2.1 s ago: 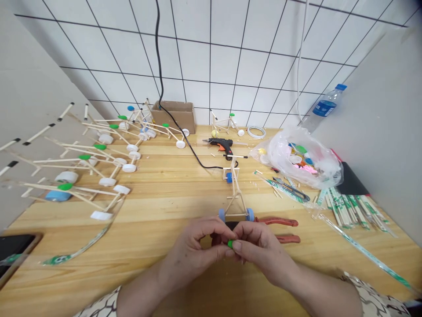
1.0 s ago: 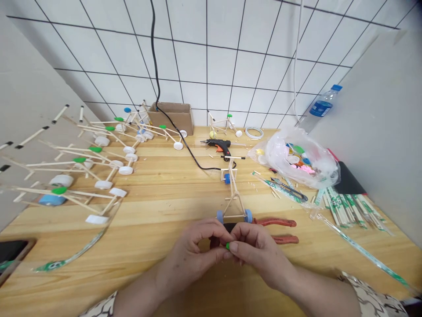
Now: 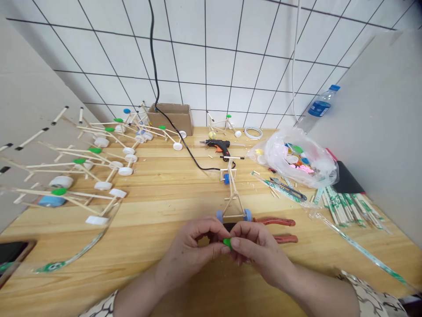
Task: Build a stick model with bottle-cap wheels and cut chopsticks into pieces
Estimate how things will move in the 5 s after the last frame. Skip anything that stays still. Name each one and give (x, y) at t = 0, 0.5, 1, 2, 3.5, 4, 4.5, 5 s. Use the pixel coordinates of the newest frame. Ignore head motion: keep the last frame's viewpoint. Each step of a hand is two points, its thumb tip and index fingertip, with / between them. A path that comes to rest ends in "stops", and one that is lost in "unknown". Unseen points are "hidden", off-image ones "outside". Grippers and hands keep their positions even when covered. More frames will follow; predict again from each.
left hand: (228, 246)/(229, 245) (230, 248)/(231, 244) (227, 242)/(227, 239) (227, 247)/(227, 238) (223, 237)/(227, 232) (225, 238)/(227, 234) (226, 239)/(226, 236) (228, 244)/(225, 239)
right hand: (229, 241)/(231, 248) (227, 242)/(230, 248) (230, 240)/(229, 244) (230, 251)/(229, 243) (235, 238)/(232, 243) (229, 248)/(232, 246) stops

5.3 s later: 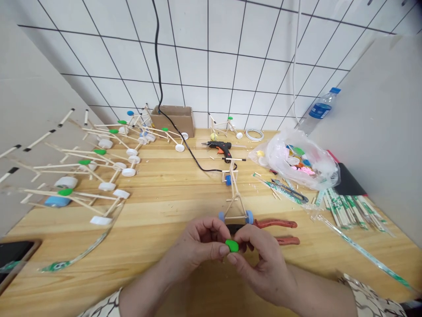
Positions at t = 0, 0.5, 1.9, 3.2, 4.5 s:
small green clay piece: (232, 246) (230, 242) (230, 244) (229, 237) (230, 238)
left hand: (232, 250)/(227, 242) (232, 248)/(227, 239) (234, 249)/(237, 245) (229, 242)/(228, 233) (229, 239)/(229, 232)
right hand: (231, 254)/(235, 251) (234, 244)/(236, 251) (230, 244)/(235, 250) (232, 250)/(233, 237) (233, 248)/(234, 241)

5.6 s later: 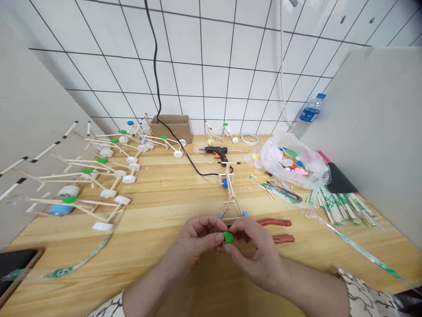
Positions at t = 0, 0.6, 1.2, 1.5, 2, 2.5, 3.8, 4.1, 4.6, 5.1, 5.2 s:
small green clay piece: (228, 237) (248, 208) (250, 203) (250, 196) (237, 194) (237, 195) (233, 194) stops
left hand: (226, 237)/(226, 233) (212, 210)/(212, 206) (224, 191)/(224, 189) (223, 190)/(222, 190) (230, 201)/(230, 195) (231, 200)/(229, 198) (230, 201)/(231, 203) stops
right hand: (229, 245)/(230, 237) (246, 216)/(245, 213) (249, 206)/(249, 206) (250, 201)/(250, 201) (237, 199)/(237, 195) (238, 201)/(237, 195) (234, 202)/(233, 192) (236, 201)/(234, 191) (238, 202)/(231, 194) stops

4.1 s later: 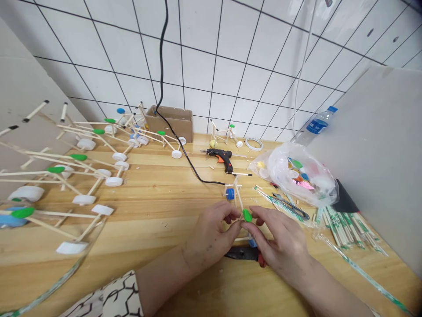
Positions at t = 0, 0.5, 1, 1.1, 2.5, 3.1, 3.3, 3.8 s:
right hand: (249, 223)/(249, 212) (252, 226)/(247, 217) (251, 226)/(246, 216) (251, 227)/(246, 216) (251, 227)/(246, 218) (257, 225)/(251, 216) (262, 225)/(252, 213) (254, 234)/(245, 219)

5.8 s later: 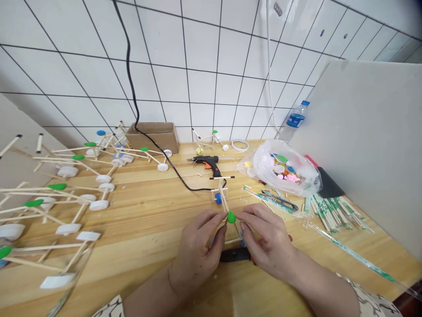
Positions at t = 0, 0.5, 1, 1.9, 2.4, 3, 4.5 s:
left hand: (223, 228)/(234, 216) (223, 227)/(232, 217) (225, 224)/(229, 222) (226, 221)/(229, 220) (229, 224)/(229, 222) (227, 224)/(229, 223) (224, 233)/(226, 233)
right hand: (245, 225)/(231, 219) (242, 227)/(234, 219) (238, 225)/(235, 222) (238, 225)/(234, 223) (240, 229)/(231, 220) (240, 230)/(231, 220) (237, 228)/(235, 231)

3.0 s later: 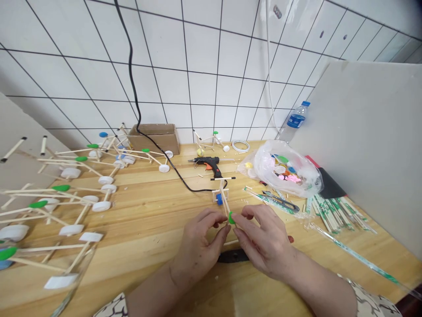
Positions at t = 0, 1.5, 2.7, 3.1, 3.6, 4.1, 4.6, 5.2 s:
left hand: (229, 225)/(230, 224) (225, 234)/(228, 234) (225, 235)/(233, 217) (225, 235)/(233, 222) (225, 234)/(233, 220) stops
right hand: (242, 231)/(232, 221) (238, 229)/(236, 232) (243, 221)/(233, 221) stops

